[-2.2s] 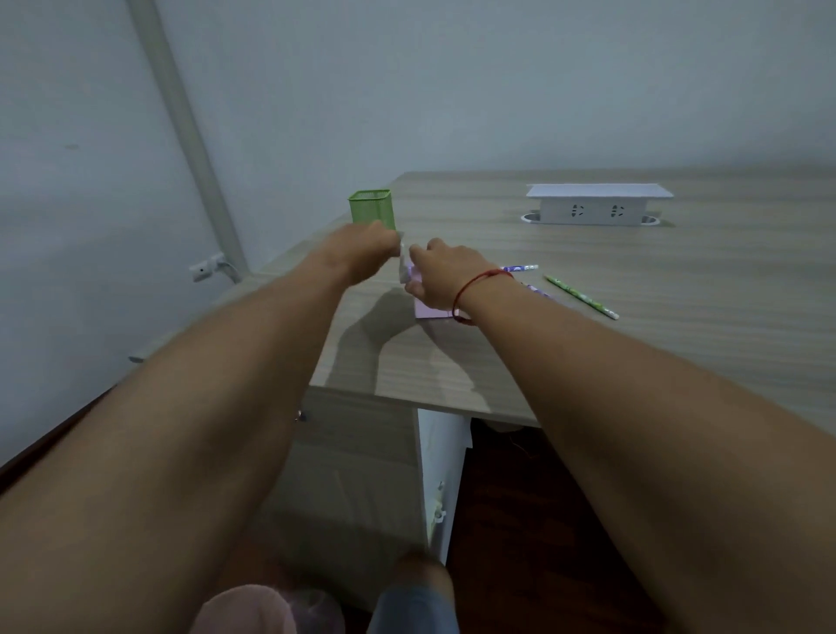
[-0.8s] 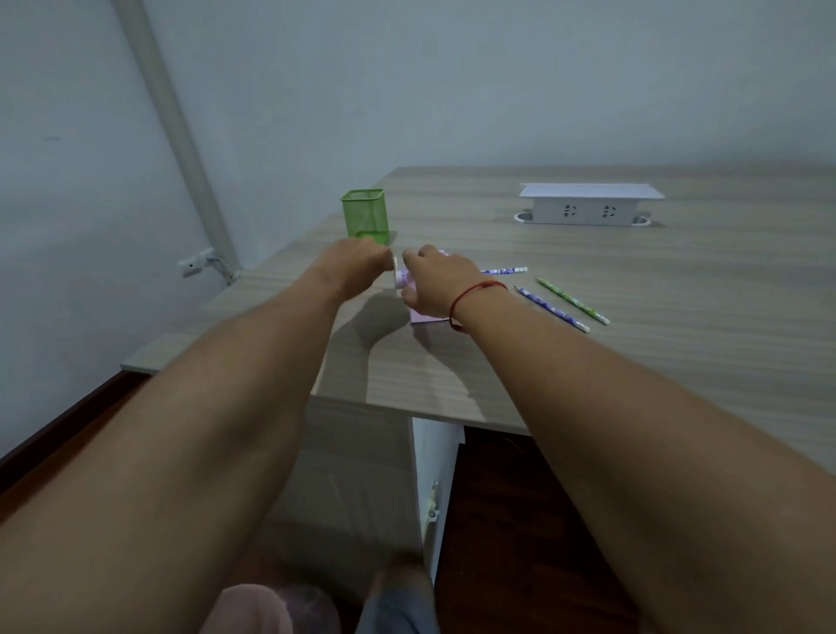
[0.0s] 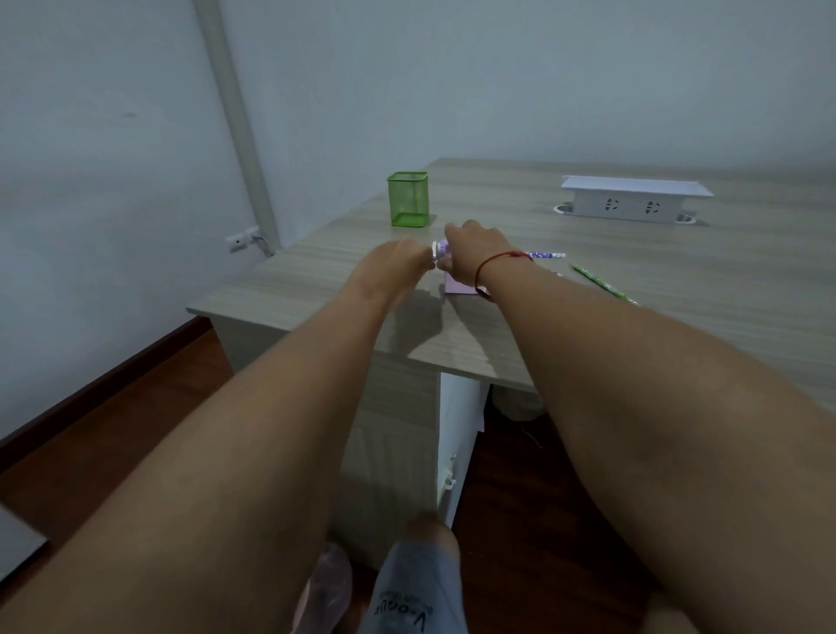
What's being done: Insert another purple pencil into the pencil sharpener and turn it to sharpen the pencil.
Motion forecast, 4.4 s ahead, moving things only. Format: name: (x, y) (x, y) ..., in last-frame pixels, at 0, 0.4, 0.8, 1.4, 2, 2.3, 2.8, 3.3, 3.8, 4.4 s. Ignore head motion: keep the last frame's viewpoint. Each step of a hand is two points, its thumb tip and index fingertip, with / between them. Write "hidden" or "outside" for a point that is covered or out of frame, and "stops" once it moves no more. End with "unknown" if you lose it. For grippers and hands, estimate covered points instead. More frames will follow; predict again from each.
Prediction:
left hand: (424, 259)/(423, 261) (426, 281)/(422, 290) (424, 265)/(419, 268) (426, 215)/(428, 219) (418, 250)/(417, 254) (428, 261)/(423, 259) (426, 274)/(419, 280) (428, 279)/(420, 284) (417, 249)/(416, 251) (425, 232)/(419, 236)

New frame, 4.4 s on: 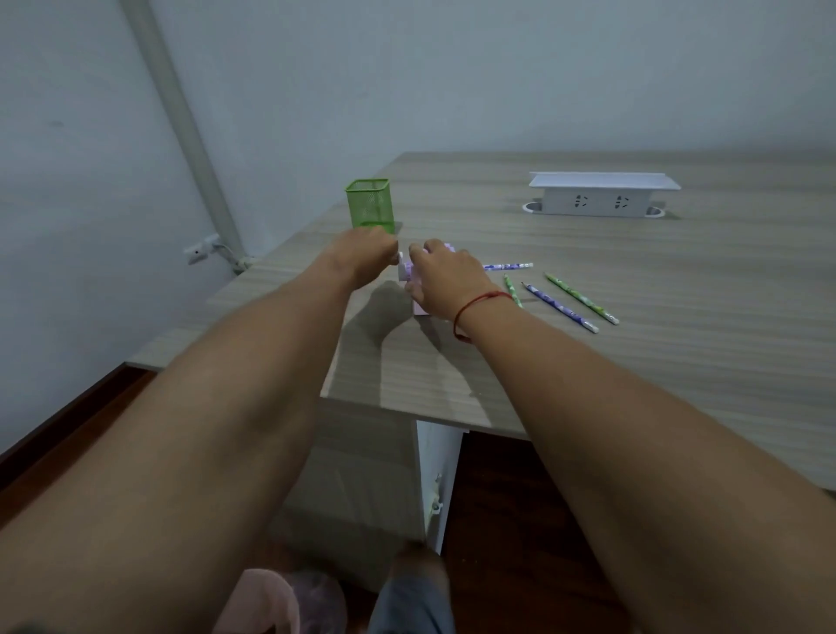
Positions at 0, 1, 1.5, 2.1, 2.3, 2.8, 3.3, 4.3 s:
left hand: (389, 253)/(382, 256) (398, 305)/(390, 312) (395, 248)/(386, 250) (394, 257)/(382, 264) (394, 283)/(378, 290) (402, 304)/(391, 309) (388, 269)/(381, 274) (399, 305)/(390, 313)

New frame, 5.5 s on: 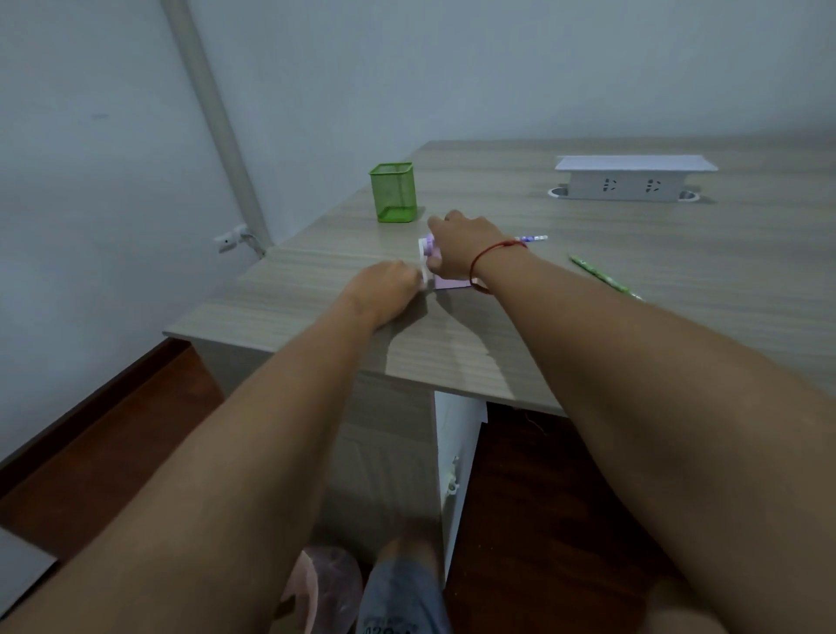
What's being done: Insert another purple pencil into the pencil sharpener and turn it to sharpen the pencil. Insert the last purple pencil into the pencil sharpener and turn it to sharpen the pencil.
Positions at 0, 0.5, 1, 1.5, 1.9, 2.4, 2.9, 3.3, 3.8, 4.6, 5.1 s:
purple patterned pencil: (526, 239) (515, 242) (503, 244) (492, 247) (613, 250) (645, 278) (599, 257) (508, 248) (483, 245) (500, 241) (510, 238)
left hand: (412, 284)/(409, 288) (414, 261)/(409, 265) (419, 211)/(420, 216) (444, 222)/(444, 228) (444, 219)/(438, 235) (445, 223)/(443, 230) (446, 222)/(445, 231) (437, 223)/(443, 228) (439, 221)/(446, 226) (404, 269)/(410, 271) (401, 260)/(400, 262)
right hand: (429, 251)/(438, 226) (436, 226)/(445, 214) (493, 236)/(480, 235) (505, 239)/(498, 246) (636, 253)/(627, 249) (681, 273)/(664, 270) (620, 262)/(606, 259) (530, 244)/(516, 251) (508, 237)/(493, 244) (454, 267)/(438, 221) (414, 252)/(420, 231)

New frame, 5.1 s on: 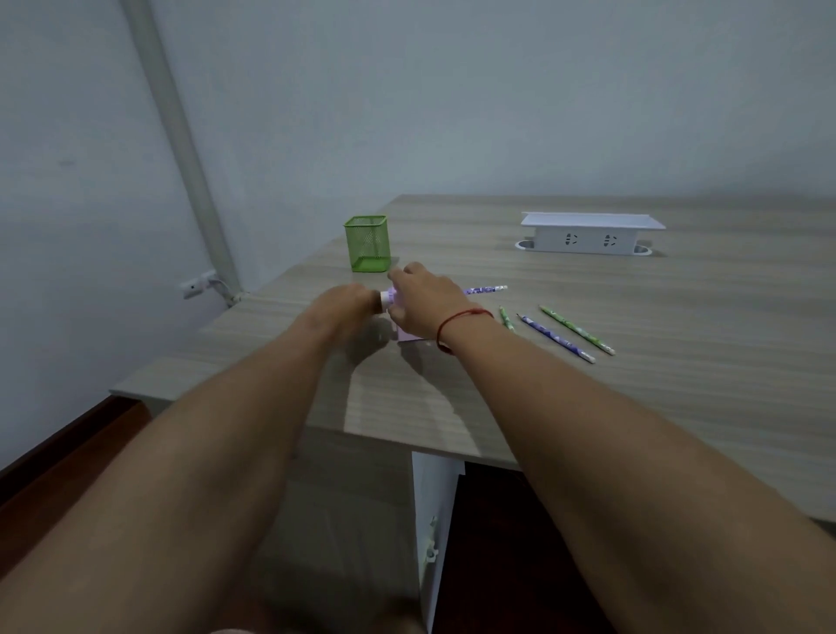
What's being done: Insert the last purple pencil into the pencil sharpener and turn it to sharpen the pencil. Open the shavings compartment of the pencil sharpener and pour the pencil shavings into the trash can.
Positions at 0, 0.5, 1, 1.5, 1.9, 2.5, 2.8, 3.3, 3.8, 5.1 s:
pink-lilac hand-crank pencil sharpener: (408, 314) (408, 314) (407, 315) (411, 316) (409, 314) (421, 307) (404, 303) (443, 308) stops
purple patterned pencil: (482, 289) (482, 289) (482, 289) (482, 289) (482, 289) (439, 293) (567, 305) (591, 323) hidden (616, 338)
left hand: (376, 311)/(375, 313) (377, 285)/(381, 283) (383, 321)/(378, 320) (378, 302)/(378, 301) (385, 317)/(379, 324) (418, 268)/(420, 281) (394, 266)/(397, 287) (429, 274)/(437, 280) (430, 272)/(439, 274) (430, 277)/(438, 281)
right hand: (389, 303)/(395, 282) (391, 304)/(397, 285) (389, 302)/(393, 280) (391, 299)/(400, 287) (388, 300)/(395, 279) (449, 289)/(442, 293) (576, 299)/(573, 305) (616, 322)/(603, 317) (548, 305)/(550, 305) (437, 345)/(446, 314)

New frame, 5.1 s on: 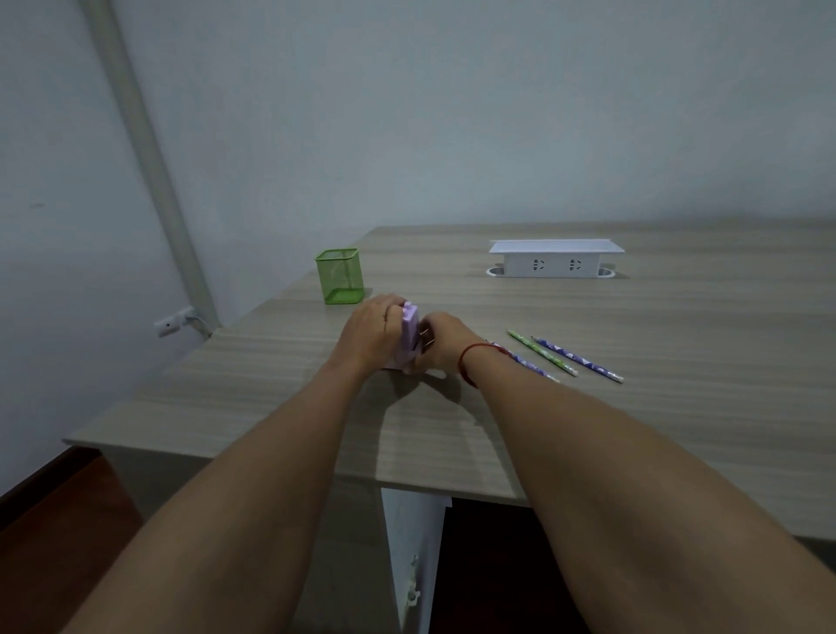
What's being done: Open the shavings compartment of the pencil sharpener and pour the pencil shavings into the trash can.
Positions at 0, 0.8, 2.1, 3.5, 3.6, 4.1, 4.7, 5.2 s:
pink-lilac hand-crank pencil sharpener: (405, 335) (402, 334) (386, 347) stops
translucent pink shavings drawer: (417, 350) (458, 310) (45, 597) outside outside outside outside outside
left hand: (395, 307)/(405, 311) (393, 288)/(399, 277) (2, 614)/(13, 592) outside outside outside outside outside
right hand: (405, 375)/(414, 343) (461, 330)/(471, 298) (42, 611)/(66, 576) outside outside outside outside outside

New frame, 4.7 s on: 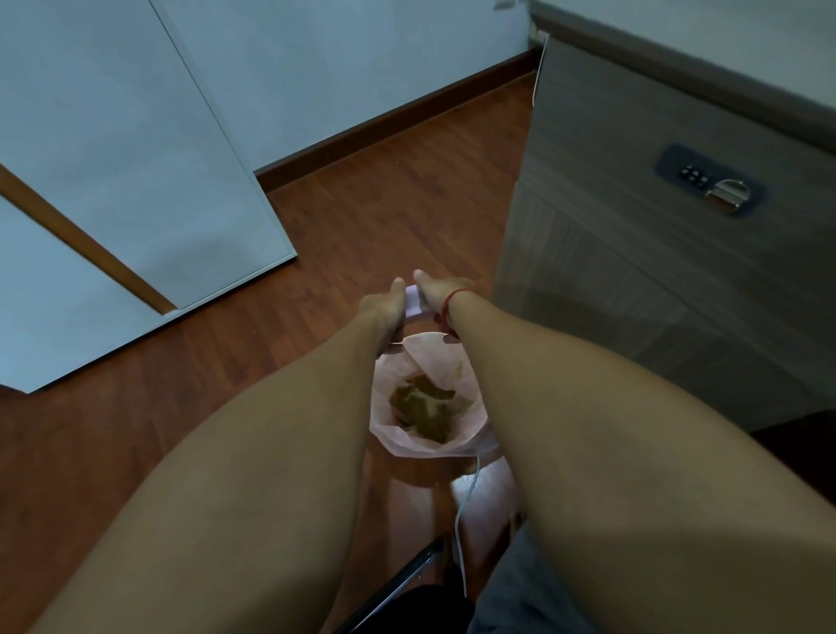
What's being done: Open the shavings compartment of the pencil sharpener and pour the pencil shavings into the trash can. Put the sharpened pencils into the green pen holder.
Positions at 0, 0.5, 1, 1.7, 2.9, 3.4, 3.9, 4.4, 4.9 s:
translucent pink shavings drawer: (414, 301) (413, 305) (409, 305) (406, 302) outside hidden outside outside outside
left hand: (401, 280)/(405, 305) (402, 283)/(412, 313) (398, 288)/(410, 317) (393, 281)/(406, 313) outside unknown
right hand: (414, 271)/(435, 297) (412, 275)/(429, 305) (404, 277)/(421, 306) (405, 282)/(416, 305) outside unknown

